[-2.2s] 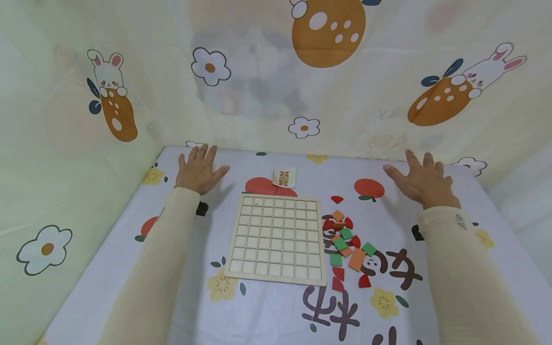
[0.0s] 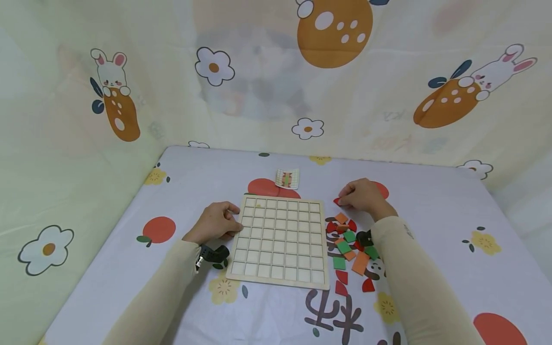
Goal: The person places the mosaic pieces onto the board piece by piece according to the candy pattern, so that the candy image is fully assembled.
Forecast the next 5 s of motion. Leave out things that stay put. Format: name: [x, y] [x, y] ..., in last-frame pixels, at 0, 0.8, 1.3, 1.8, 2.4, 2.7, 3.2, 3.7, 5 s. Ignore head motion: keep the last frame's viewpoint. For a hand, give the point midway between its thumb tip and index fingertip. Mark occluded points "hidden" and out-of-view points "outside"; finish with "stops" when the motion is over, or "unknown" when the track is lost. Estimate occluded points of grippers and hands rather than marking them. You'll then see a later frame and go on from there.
red quarter-circle mosaic piece: [337, 201] [334, 201] [324, 202] [309, 204] [288, 207] [280, 209] [271, 210] stops
right hand: [346, 200] [339, 197] [330, 197] [315, 198] [296, 203] [289, 205] [281, 205] stops

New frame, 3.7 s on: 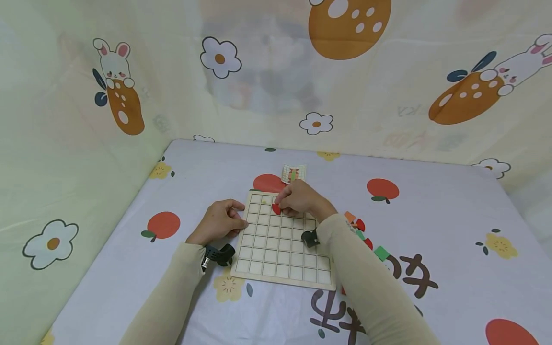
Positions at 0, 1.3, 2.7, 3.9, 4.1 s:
right hand: [287, 204] [285, 206] [355, 223] [347, 215] [341, 212]

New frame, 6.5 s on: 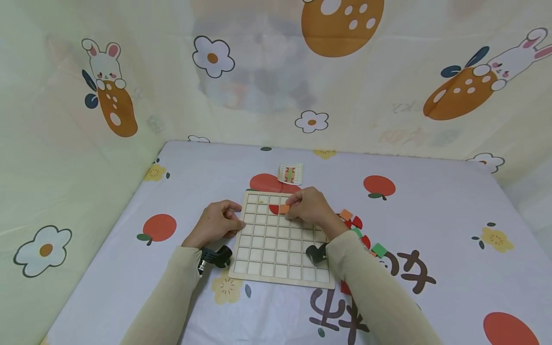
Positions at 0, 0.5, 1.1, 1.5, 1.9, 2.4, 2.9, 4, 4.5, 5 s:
red quarter-circle mosaic piece: [357, 222] [357, 222] [357, 222] [357, 222] [357, 222] [357, 221] [356, 220] [348, 216] [329, 214] [316, 212]
right hand: [294, 210] [294, 210] [294, 207] [315, 199] [350, 206] [361, 218] [361, 220] [354, 211] [339, 208] [327, 206]

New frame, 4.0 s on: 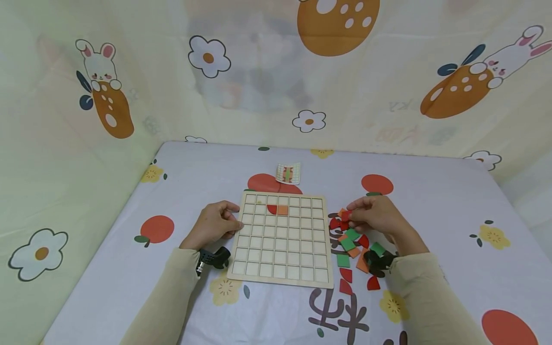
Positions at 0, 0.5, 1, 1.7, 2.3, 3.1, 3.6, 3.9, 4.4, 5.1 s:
red quarter-circle mosaic piece: [346, 216] [327, 214] [314, 212] [304, 210] [297, 209] stops
right hand: [352, 210] [337, 208] [325, 206] [315, 205] [308, 205] [305, 206] [304, 206] [305, 206] [304, 206] [340, 200]

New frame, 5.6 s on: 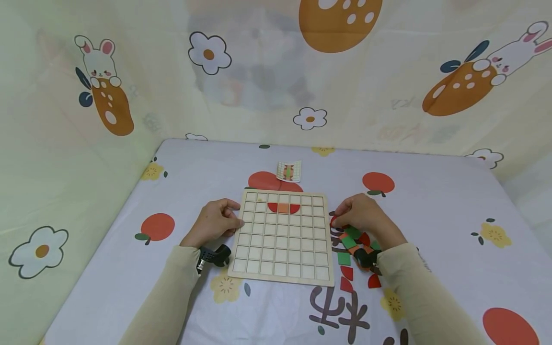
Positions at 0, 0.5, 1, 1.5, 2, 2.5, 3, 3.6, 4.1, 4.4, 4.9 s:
red quarter-circle mosaic piece: [334, 221] [332, 219] [332, 220] [332, 220] [325, 219] [327, 222] [325, 221] [307, 214] [294, 214] [289, 215] [284, 215]
right hand: [340, 218] [339, 220] [341, 221] [337, 214] [331, 216] [332, 220] [333, 219] [314, 212] [302, 213] [298, 214] [293, 216]

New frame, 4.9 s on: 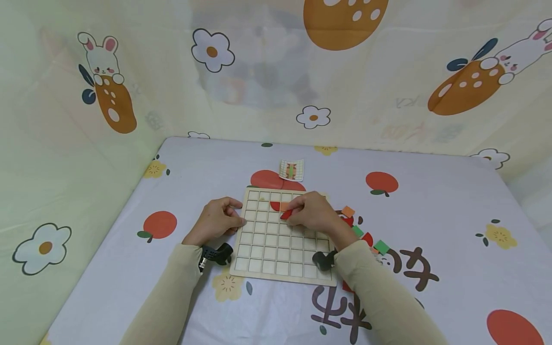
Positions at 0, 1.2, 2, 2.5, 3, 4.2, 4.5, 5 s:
red quarter-circle mosaic piece: [286, 215] [275, 216] stops
right hand: [295, 216] [287, 217] [285, 217] [284, 217] [285, 217] [354, 233] [356, 238] [358, 240]

